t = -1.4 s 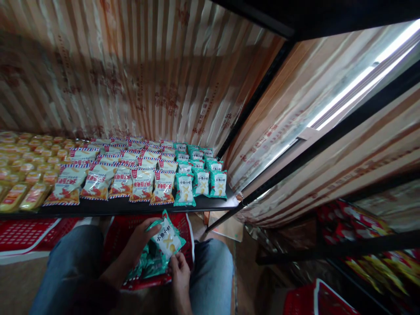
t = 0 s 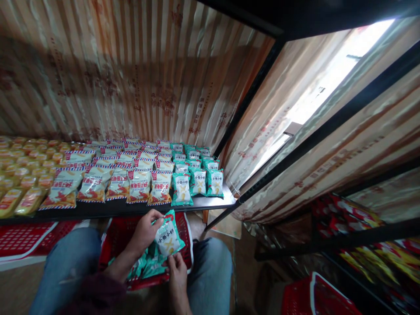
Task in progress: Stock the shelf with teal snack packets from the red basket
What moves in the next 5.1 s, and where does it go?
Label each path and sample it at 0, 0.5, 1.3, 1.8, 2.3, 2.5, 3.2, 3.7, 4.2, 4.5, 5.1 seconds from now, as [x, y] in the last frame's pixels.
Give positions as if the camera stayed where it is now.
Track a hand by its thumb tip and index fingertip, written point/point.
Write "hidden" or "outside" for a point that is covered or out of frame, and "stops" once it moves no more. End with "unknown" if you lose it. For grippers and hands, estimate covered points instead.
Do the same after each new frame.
teal snack packet: [167, 237] [169, 236] [170, 257] [177, 250] [183, 233] [182, 234] [183, 233] [182, 231] [174, 226] stops
left hand: [164, 218]/[162, 219] [166, 216]/[164, 216] [175, 223]/[170, 223] [176, 215]/[174, 212] [183, 235]/[181, 224] [186, 233]/[184, 223] [187, 221]/[185, 217] [182, 219]/[183, 217] [175, 219]/[174, 216] [172, 218]/[172, 216] [171, 219]/[174, 216]
right hand: [168, 253]/[170, 263] [169, 254]/[170, 262] [183, 251]/[162, 250] [190, 247]/[175, 240] [188, 238]/[193, 224] [184, 241]/[193, 227] [191, 241]/[196, 226] [190, 239]/[194, 228] [182, 236]/[182, 228] [182, 237]/[180, 228] [178, 241]/[184, 226]

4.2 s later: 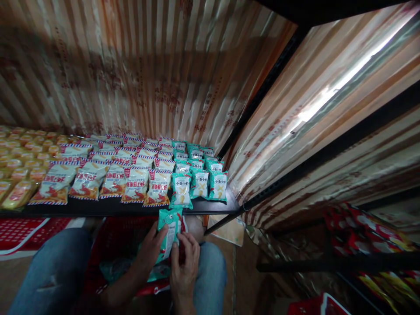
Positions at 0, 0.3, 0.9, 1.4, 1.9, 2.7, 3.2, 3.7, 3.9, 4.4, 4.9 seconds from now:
teal snack packet: [169, 233] [166, 234] [169, 234] [174, 237] [178, 240] [193, 229] [203, 223] [209, 216] [210, 213] [212, 204] [211, 196]
left hand: [170, 225]/[171, 221] [167, 224]/[168, 220] [165, 225]/[170, 221] [164, 232]/[169, 227] [175, 229]/[173, 221] [193, 209]/[189, 206] [203, 201]/[199, 207] [207, 198]/[204, 197] [208, 205]/[204, 198] [205, 212]/[205, 199] [205, 212]/[204, 195]
right hand: [177, 245]/[178, 236] [177, 246]/[176, 236] [173, 251]/[180, 233] [170, 253]/[184, 235] [187, 252]/[185, 234] [203, 239]/[200, 225] [207, 233]/[204, 225] [214, 225]/[211, 218] [215, 222]/[212, 216] [216, 210]/[214, 207] [214, 203]/[213, 201]

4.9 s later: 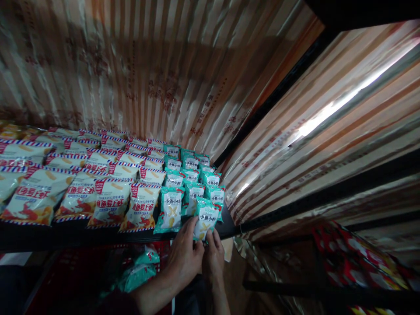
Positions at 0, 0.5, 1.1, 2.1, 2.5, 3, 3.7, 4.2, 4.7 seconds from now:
teal snack packet: [206, 220] [204, 216] [204, 214] [204, 216] [201, 215] [195, 218] [200, 216] stops
left hand: [198, 243]/[197, 218] [194, 240]/[195, 216] [192, 239]/[198, 220] [179, 228]/[181, 221] [177, 228]/[180, 218] [171, 230]/[180, 216] [165, 232]/[175, 216] [160, 228]/[171, 211] [163, 226]/[170, 208]
right hand: [209, 229]/[206, 222] [208, 226]/[209, 221] [207, 224]/[209, 221] [209, 224]/[209, 221] [208, 222]/[210, 220] [206, 225]/[204, 222] [191, 219]/[211, 212] [188, 216]/[210, 210] [188, 216]/[210, 211]

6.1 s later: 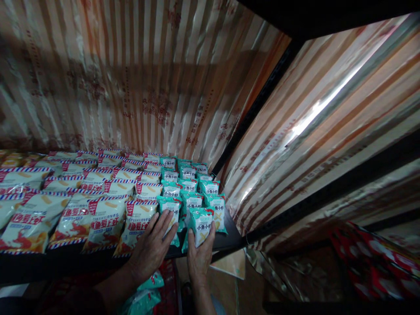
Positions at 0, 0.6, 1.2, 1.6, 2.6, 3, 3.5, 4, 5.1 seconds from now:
left hand: [172, 240]/[178, 225] [177, 244]/[184, 226] [187, 234]/[190, 218] [189, 235]/[193, 220] [187, 234]/[188, 219] [186, 230]/[187, 217] [184, 211]/[185, 195] [187, 203]/[184, 182] [187, 221]/[192, 203]

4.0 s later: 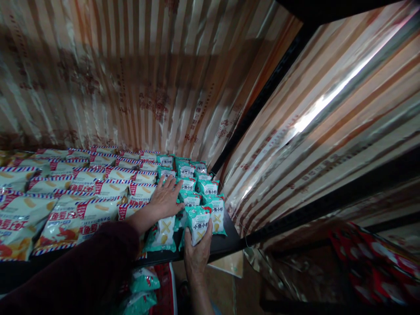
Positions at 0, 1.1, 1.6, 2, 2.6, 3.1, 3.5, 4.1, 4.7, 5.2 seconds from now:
left hand: [184, 204]/[182, 181] [184, 224]/[189, 205] [188, 227]/[182, 204] [190, 222]/[181, 201] [171, 257]/[176, 233] [161, 246]/[171, 229] [168, 240]/[177, 223] [181, 251]/[192, 234] [191, 249]/[198, 230] [197, 256]/[205, 235]
right hand: [189, 229]/[211, 220] [188, 229]/[210, 221] [192, 230]/[211, 222] [192, 229]/[210, 220] [187, 227]/[209, 219] [188, 227]/[209, 219] [187, 228]/[209, 219] [190, 231]/[208, 221] [193, 235]/[205, 221] [196, 239]/[205, 225]

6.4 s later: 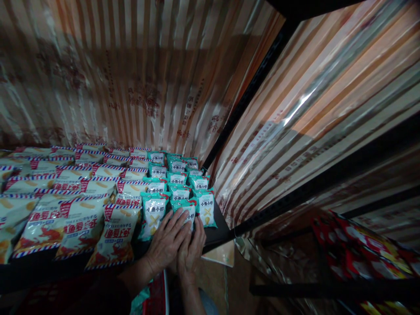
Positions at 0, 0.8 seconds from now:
right hand: [190, 232]/[196, 219] [188, 218]/[188, 201]

